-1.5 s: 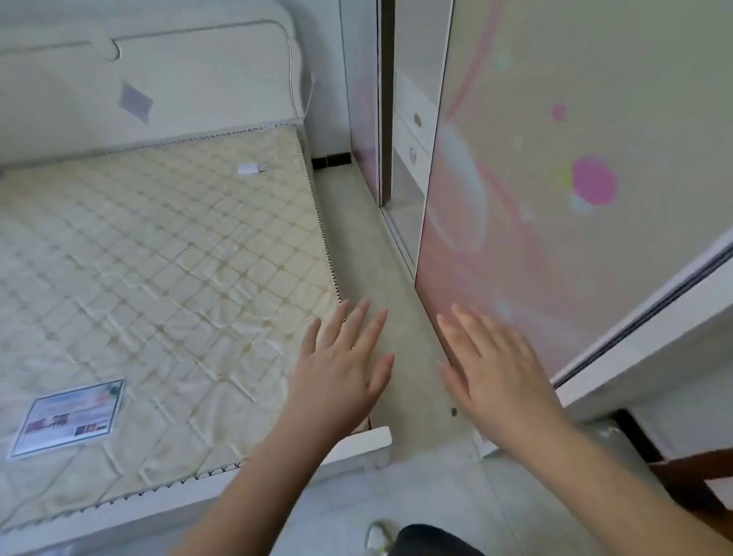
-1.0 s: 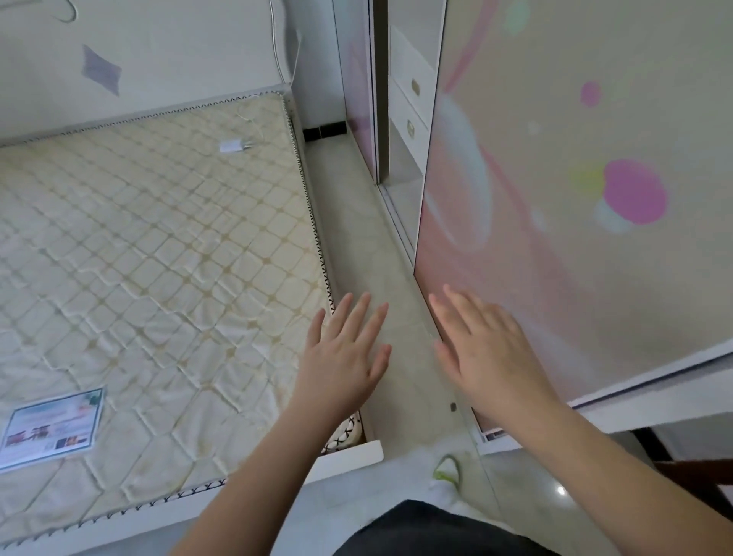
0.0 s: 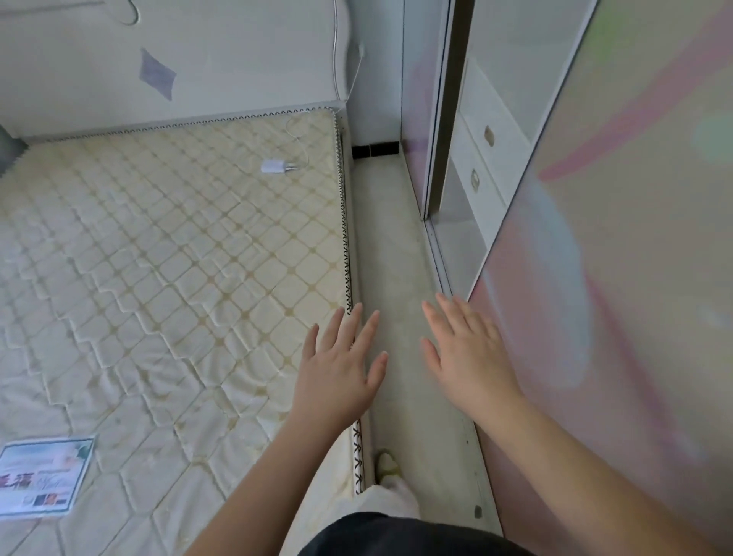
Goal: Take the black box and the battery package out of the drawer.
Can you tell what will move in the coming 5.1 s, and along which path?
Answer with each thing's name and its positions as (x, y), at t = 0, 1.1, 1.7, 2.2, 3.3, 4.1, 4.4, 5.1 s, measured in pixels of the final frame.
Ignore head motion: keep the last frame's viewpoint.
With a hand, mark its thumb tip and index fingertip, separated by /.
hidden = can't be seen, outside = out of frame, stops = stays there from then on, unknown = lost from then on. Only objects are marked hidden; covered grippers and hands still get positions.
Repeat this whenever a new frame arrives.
left hand: (380, 351)/(371, 312) (371, 121)/(368, 114) (393, 97)/(399, 87) (452, 97)/(465, 88) (475, 132)/(487, 136) (487, 127)/(480, 130) (473, 132)/(466, 135) (462, 115)/(449, 122)
right hand: (425, 340)/(430, 313) (401, 110)/(407, 105) (436, 96)/(445, 101) (468, 115)/(477, 125) (486, 142)/(495, 153) (492, 141)/(486, 141) (479, 142)/(473, 146) (479, 124)/(479, 143)

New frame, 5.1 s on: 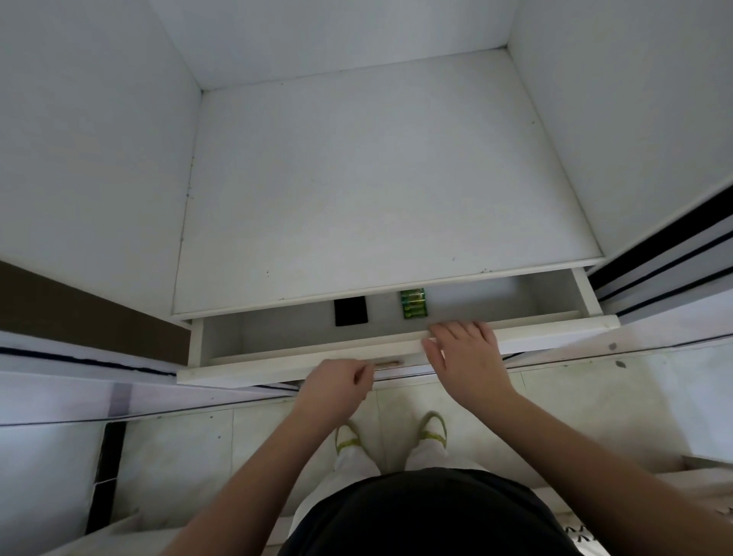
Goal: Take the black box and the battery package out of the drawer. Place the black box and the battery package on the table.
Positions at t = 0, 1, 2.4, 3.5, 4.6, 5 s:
white wooden drawer: (395, 332) (396, 365) stops
black box (outer sleeve): (350, 310) (353, 331) (369, 338) (380, 356) (630, 452) outside
green battery package: (413, 303) (419, 326) (427, 330) (471, 363) outside outside
left hand: (368, 362)/(362, 386) (360, 335)/(350, 335) (377, 336)/(363, 332) (389, 356)/(389, 343) (660, 441)/(664, 448) outside
right hand: (429, 340)/(434, 340) (408, 324)/(439, 313) (410, 338)/(416, 333) (464, 354)/(452, 362) outside outside

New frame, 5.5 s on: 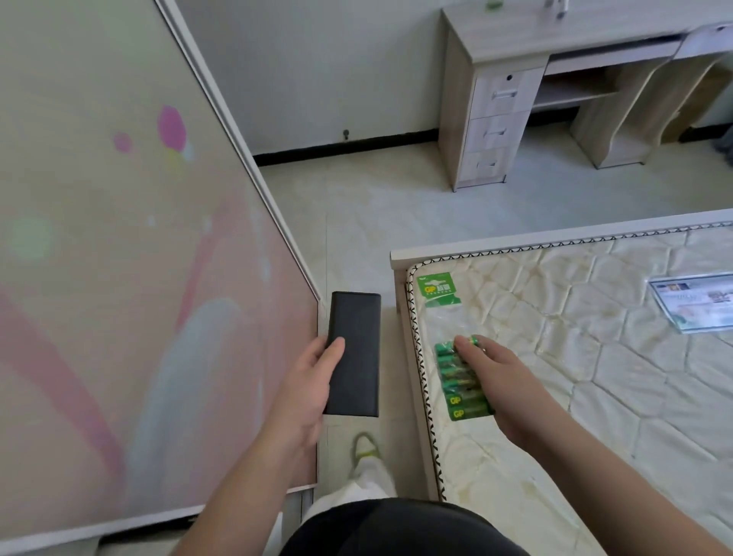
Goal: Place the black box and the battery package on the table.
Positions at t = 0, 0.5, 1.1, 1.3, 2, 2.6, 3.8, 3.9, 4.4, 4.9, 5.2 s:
black box (outer sleeve): (353, 354) (356, 206) (357, 157) (364, 134) (383, 73) (386, 28) outside outside outside outside outside
green battery package: (455, 346) (422, 221) (416, 171) (417, 146) (420, 90) (422, 53) outside outside outside outside outside
left hand: (342, 341)/(353, 336) (346, 195)/(359, 199) (350, 147)/(359, 151) (357, 125)/(365, 129) (379, 66)/(385, 70) (386, 22)/(390, 25) outside outside outside outside outside
right hand: (453, 337)/(445, 355) (415, 202)/(407, 216) (410, 148)/(403, 161) (413, 122)/(406, 137) (418, 65)/(410, 78) (418, 31)/(411, 41) outside outside outside outside outside

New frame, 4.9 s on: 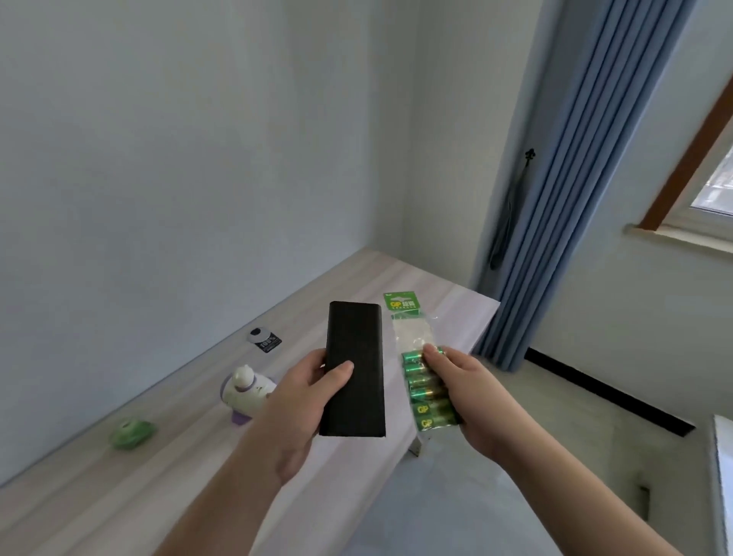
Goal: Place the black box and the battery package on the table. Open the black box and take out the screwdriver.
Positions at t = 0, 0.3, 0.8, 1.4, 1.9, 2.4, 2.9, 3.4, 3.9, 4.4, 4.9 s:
black box (outer sleeve): (354, 369) (297, 394) (253, 425) (285, 468) (304, 465) (313, 460) (313, 457) (303, 466) (290, 477) stops
green battery package: (420, 361) (365, 368) (322, 379) (341, 411) (340, 414) (343, 414) (341, 407) stops
left hand: (350, 364)/(355, 354) (294, 392)/(295, 375) (247, 418)/(254, 411) (281, 463)/(280, 460) (300, 461)/(295, 465) (311, 457)/(302, 455) (308, 457)/(297, 453) (296, 464)/(287, 457) (253, 486)/(235, 496) (277, 483)/(262, 512) (270, 486)/(257, 518)
right hand: (422, 345)/(408, 362) (363, 354)/(354, 369) (317, 370)/(309, 382) (337, 400)/(343, 401) (337, 404)/(343, 404) (344, 404)/(351, 400) (351, 407)/(348, 405) (327, 439)/(319, 425) (328, 457)/(319, 441) (323, 447)/(317, 438) (313, 449)/(311, 439)

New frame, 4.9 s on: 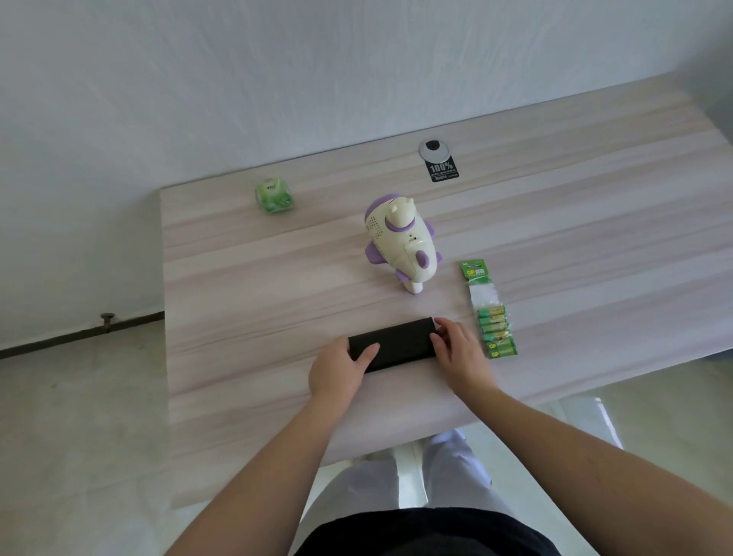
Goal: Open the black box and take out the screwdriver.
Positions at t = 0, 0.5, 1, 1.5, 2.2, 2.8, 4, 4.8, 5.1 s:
black box (outer sleeve): (392, 345) (390, 344) (395, 345) (387, 345) (360, 351) (339, 362) (338, 361) (310, 373) (314, 377)
black screwdriver bit tray: hidden hidden hidden hidden (416, 340) (404, 343) (407, 346) (402, 352) (402, 354)
left hand: (374, 341)/(351, 358) (369, 340)/(351, 353) (395, 345)/(375, 321) (420, 348)/(406, 319) (395, 353)/(380, 323) (374, 362)/(358, 333) (385, 369)/(362, 333) (358, 376)/(334, 342) (342, 372)/(319, 338)

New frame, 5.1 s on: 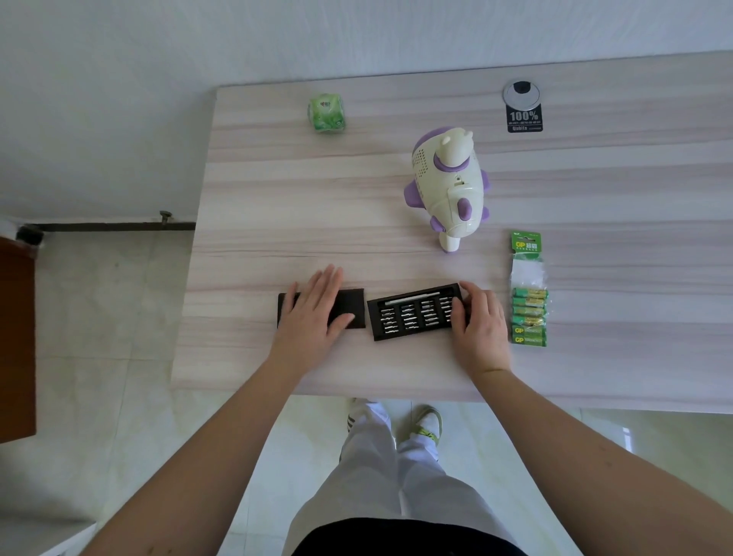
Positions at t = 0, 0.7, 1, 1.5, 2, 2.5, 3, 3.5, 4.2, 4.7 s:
black box (outer sleeve): (321, 310) (323, 308) (317, 303) (351, 314) (342, 306) (319, 300) stops
black screwdriver bit tray: (416, 312) (418, 310) (406, 318) (406, 318) (370, 308) (359, 302) stops
left hand: (349, 312)/(335, 273) (317, 332)/(327, 305) (309, 327)/(314, 299) (359, 348)/(353, 295) (347, 352)/(343, 289) (328, 341)/(320, 285) (330, 338)/(322, 292) (344, 314)/(336, 271) stops
right hand: (457, 301)/(462, 287) (462, 308)/(463, 286) (450, 303)/(448, 278) (428, 321)/(436, 301) (395, 309)/(387, 292) (360, 309)/(376, 281) (357, 306)/(369, 280) (353, 297)/(364, 279) (358, 287)/(364, 282) (356, 289)/(357, 289)

